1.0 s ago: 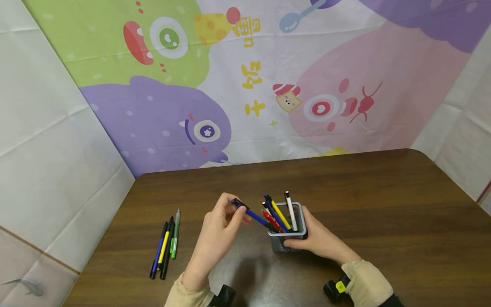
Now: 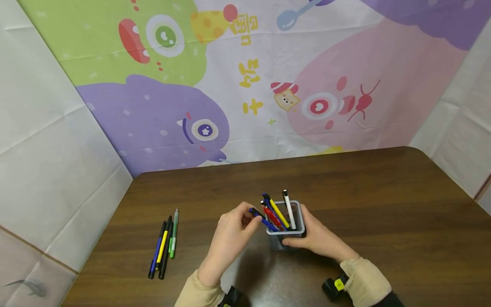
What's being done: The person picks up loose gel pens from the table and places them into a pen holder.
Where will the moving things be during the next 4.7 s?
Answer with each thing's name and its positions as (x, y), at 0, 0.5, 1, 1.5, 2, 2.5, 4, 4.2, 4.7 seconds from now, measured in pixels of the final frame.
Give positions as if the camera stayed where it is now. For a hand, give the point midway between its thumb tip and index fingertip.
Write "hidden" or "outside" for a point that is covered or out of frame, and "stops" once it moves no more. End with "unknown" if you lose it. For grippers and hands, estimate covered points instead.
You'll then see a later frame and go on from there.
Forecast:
left hand: (256, 214) (260, 215) (262, 218) (261, 219) (261, 220) (239, 211) (170, 227) (170, 232) (176, 235)

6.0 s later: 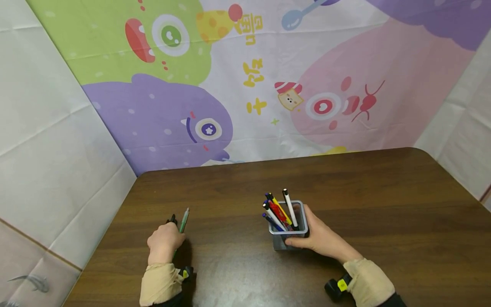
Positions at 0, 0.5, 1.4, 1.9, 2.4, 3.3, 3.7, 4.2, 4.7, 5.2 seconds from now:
green gel pen: (181, 229) (181, 229) (173, 210) (180, 202) (193, 201) (207, 200) (215, 200) (233, 206) (252, 207) (267, 216)
left hand: (181, 234) (180, 232) (173, 208) (181, 198) (190, 195) (204, 190) (209, 184) (224, 195) (239, 200) (256, 202)

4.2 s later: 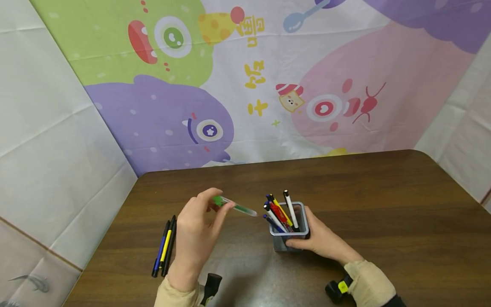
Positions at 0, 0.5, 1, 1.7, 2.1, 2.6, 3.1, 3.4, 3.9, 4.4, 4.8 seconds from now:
green gel pen: (234, 206) (253, 208) (268, 217) (275, 224) stops
left hand: (225, 196) (240, 201) (257, 203) (266, 212) (267, 215) (267, 216) unknown

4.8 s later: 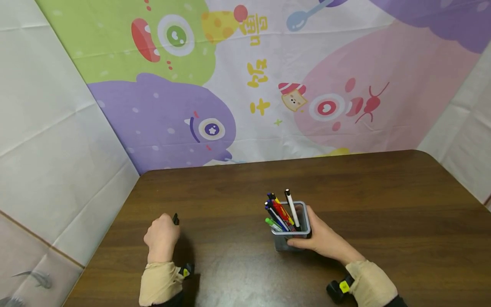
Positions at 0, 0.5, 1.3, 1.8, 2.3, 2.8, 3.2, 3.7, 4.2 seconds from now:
black pen: (177, 223) (178, 227) (181, 227) (176, 219) (183, 210) (205, 205) (220, 202) (246, 206) (254, 211)
left hand: (173, 223) (173, 228) (176, 229) (176, 222) (182, 212) (203, 204) (216, 202) (238, 203) (247, 208)

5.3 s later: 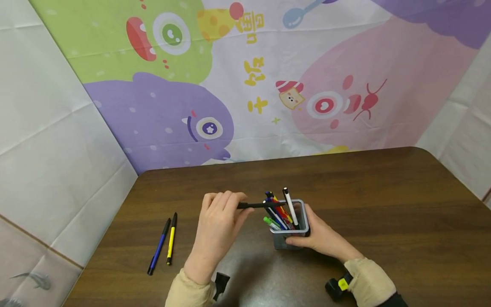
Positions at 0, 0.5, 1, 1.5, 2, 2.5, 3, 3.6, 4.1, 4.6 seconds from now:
black pen: (259, 205) (266, 211) (265, 214) (271, 215) (276, 219) stops
left hand: (248, 202) (253, 203) (251, 201) (257, 200) (264, 206) (252, 197) (205, 201) (173, 226) (172, 235) (178, 242)

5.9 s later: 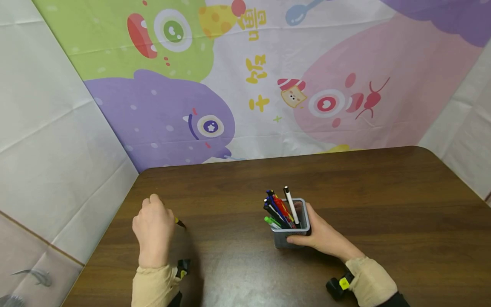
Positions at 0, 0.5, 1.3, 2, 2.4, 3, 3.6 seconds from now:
yellow pen with black grip: (173, 218) (181, 203) (233, 198) (259, 207) (272, 219) (279, 223) (279, 222)
left hand: (162, 206) (176, 192) (219, 190) (240, 193) (254, 203) (264, 214) (262, 210)

